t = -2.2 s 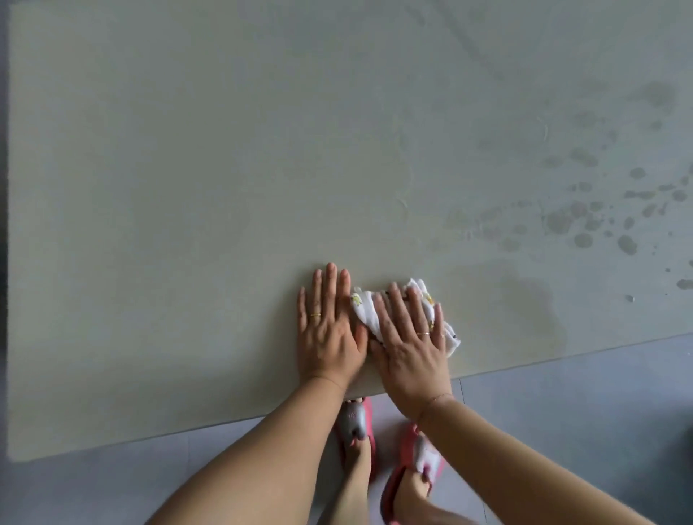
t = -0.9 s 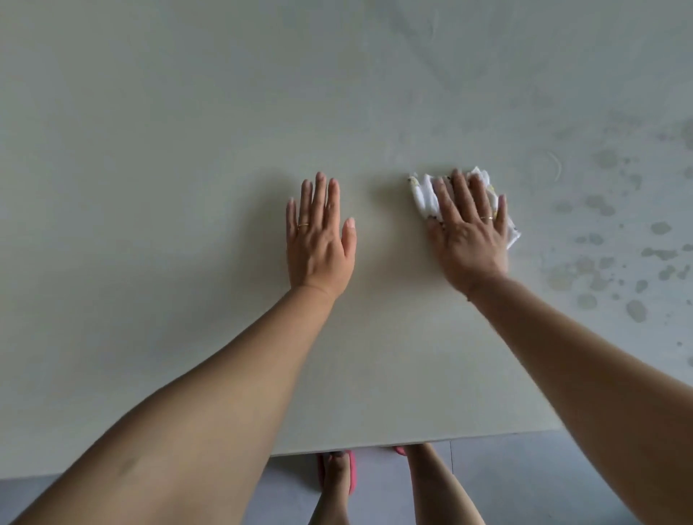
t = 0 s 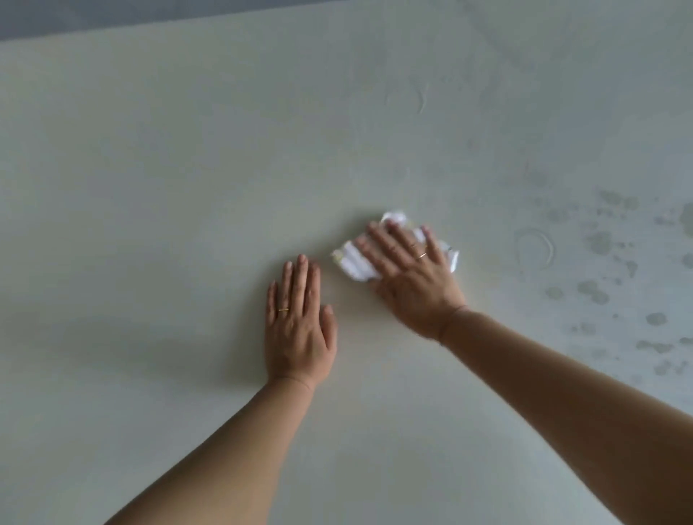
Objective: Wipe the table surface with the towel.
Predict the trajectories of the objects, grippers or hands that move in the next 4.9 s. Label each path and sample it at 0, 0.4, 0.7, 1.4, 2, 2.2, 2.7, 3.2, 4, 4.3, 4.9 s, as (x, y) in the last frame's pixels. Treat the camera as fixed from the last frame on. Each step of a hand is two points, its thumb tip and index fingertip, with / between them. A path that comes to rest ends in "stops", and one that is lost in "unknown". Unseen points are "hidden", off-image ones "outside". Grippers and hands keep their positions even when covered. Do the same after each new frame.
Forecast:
white patterned towel: (394, 249) (350, 241) (438, 166) (360, 144) (353, 104) (418, 55) (418, 14) (441, 2) (500, 77) (523, 116) (571, 170)
left hand: (323, 304)/(310, 267) (323, 303)/(308, 270) (319, 280)/(312, 249) (320, 156)/(304, 128) (321, 161)/(304, 129) (320, 162)/(305, 128) (321, 163)/(307, 129) (319, 161)/(305, 129) (319, 160)/(304, 127) (320, 162)/(302, 125) (420, 261)/(396, 219)
right hand: (374, 274)/(364, 237) (327, 269)/(320, 230) (405, 169)/(422, 132) (332, 153)/(340, 115) (329, 123)/(326, 88) (390, 53)/(402, 23) (389, 21)/outside (412, 12)/outside (466, 77)/(484, 45) (492, 128)/(498, 92) (539, 177)/(553, 141)

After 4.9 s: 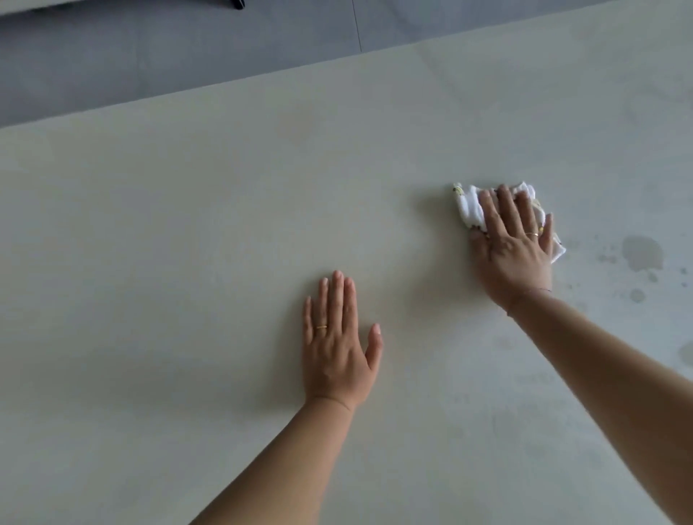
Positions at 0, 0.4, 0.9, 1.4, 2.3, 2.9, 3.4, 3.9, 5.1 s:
white patterned towel: (508, 219) (479, 275) (485, 330) (489, 395) (492, 512) outside outside outside (643, 506)
left hand: (371, 324)/(344, 282) (369, 326)/(343, 283) (366, 329)/(344, 284) (358, 331)/(329, 291) (406, 450)/(382, 400) (408, 453)/(382, 403) (507, 503)/(500, 462) outside (505, 382)/(474, 342)
right hand: (478, 228)/(488, 191) (451, 298)/(449, 260) (456, 350)/(455, 309) (466, 421)/(457, 373) outside/(458, 484) outside outside/(636, 515) outside outside/(595, 469)

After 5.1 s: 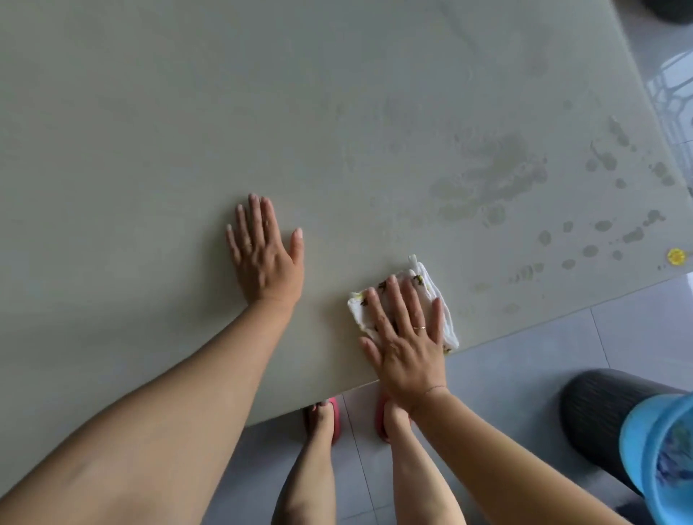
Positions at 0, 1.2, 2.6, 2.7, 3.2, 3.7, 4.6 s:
white patterned towel: (404, 310) (412, 193) (296, 149) (299, 147) (316, 100) (306, 74) outside
left hand: (295, 231)/(264, 200) (289, 237)/(261, 204) (290, 242)/(262, 211) (290, 240)/(263, 211) (245, 89)/(219, 57) stops
right hand: (364, 334)/(374, 292) (385, 219)/(376, 189) (268, 179)/(262, 144) (279, 177)/(263, 148) (292, 134)/(277, 105) (282, 103)/(272, 74) outside

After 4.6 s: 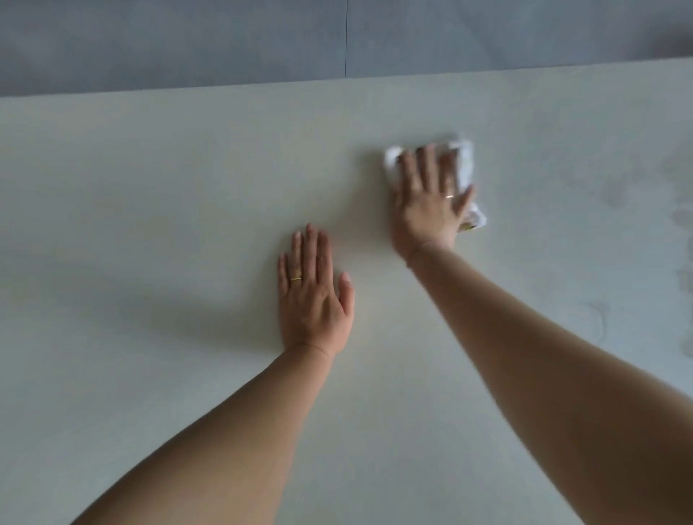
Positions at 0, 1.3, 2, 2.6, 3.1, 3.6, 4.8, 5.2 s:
white patterned towel: (434, 185) (434, 102) (570, 152) (559, 217) (556, 252) (556, 295) (525, 430) (605, 426)
left hand: (339, 275)/(318, 236) (338, 276)/(318, 235) (339, 277)/(319, 235) (339, 278)/(319, 237) (340, 277)/(320, 236) (339, 278)/(319, 236) (359, 305)/(332, 262) (461, 449)/(438, 397)
right hand: (396, 184)/(404, 152) (407, 122)/(400, 92) (536, 155)/(544, 124) (525, 220)/(539, 188) (516, 271)/(520, 234) (521, 320)/(521, 279) (476, 443)/(491, 386) (565, 422)/(576, 375)

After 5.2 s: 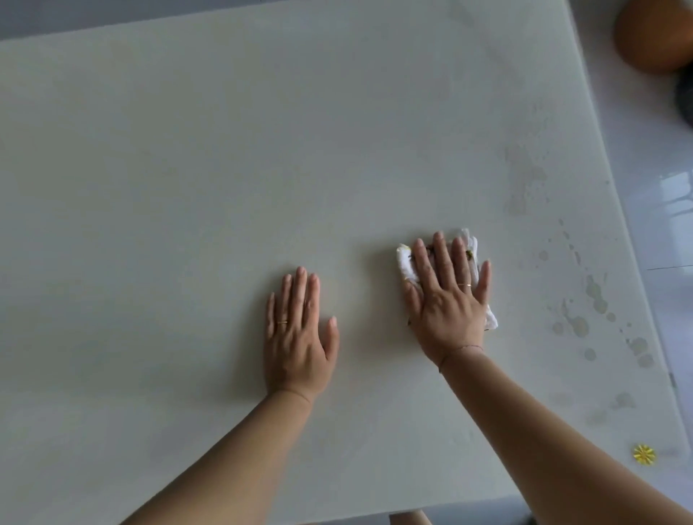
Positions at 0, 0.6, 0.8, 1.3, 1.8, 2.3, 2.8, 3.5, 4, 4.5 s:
white patterned towel: (445, 278) (466, 311) (386, 379) (401, 404) (413, 439) (462, 457) (513, 447) (553, 339) (520, 310) (496, 287)
left hand: (329, 317)/(309, 278) (322, 319)/(309, 277) (320, 320)/(308, 278) (321, 322)/(311, 279) (323, 322)/(311, 279) (322, 322)/(309, 280) (414, 306)/(388, 270) (420, 309)/(388, 272) stops
right hand: (412, 279)/(424, 243) (432, 306)/(449, 271) (353, 401)/(348, 357) (364, 420)/(373, 372) (377, 455)/(385, 407) (427, 471)/(432, 423) (478, 461)/(484, 411) (522, 355)/(517, 313) (485, 322)/(484, 282) (469, 312)/(456, 275)

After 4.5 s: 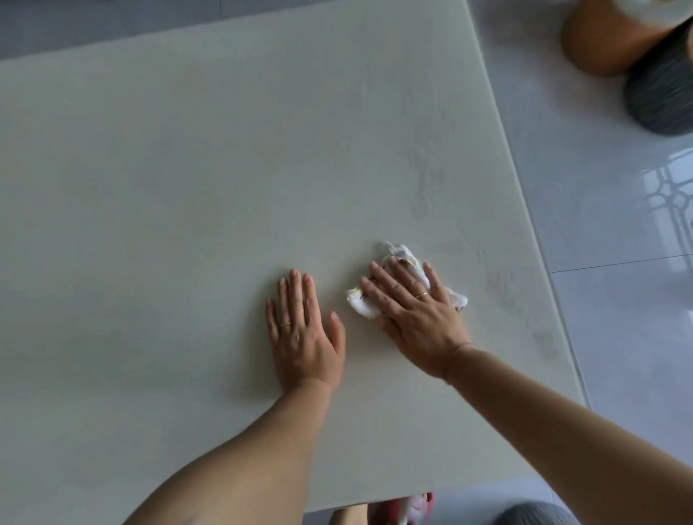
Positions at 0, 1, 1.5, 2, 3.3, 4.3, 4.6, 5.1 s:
white patterned towel: (404, 287) (414, 196) (378, 219) (374, 186) (332, 95) (346, 20) (373, 37) (378, 91)
left hand: (328, 314)/(302, 280) (328, 316)/(301, 281) (307, 206)/(284, 180) (301, 170)/(277, 140) stops
right hand: (379, 313)/(367, 277) (388, 209)/(385, 177) (357, 245)/(342, 215) (355, 210)/(342, 182) (307, 115)/(297, 89) (325, 34)/(318, 9) (348, 43)/(350, 12) (356, 116)/(350, 82)

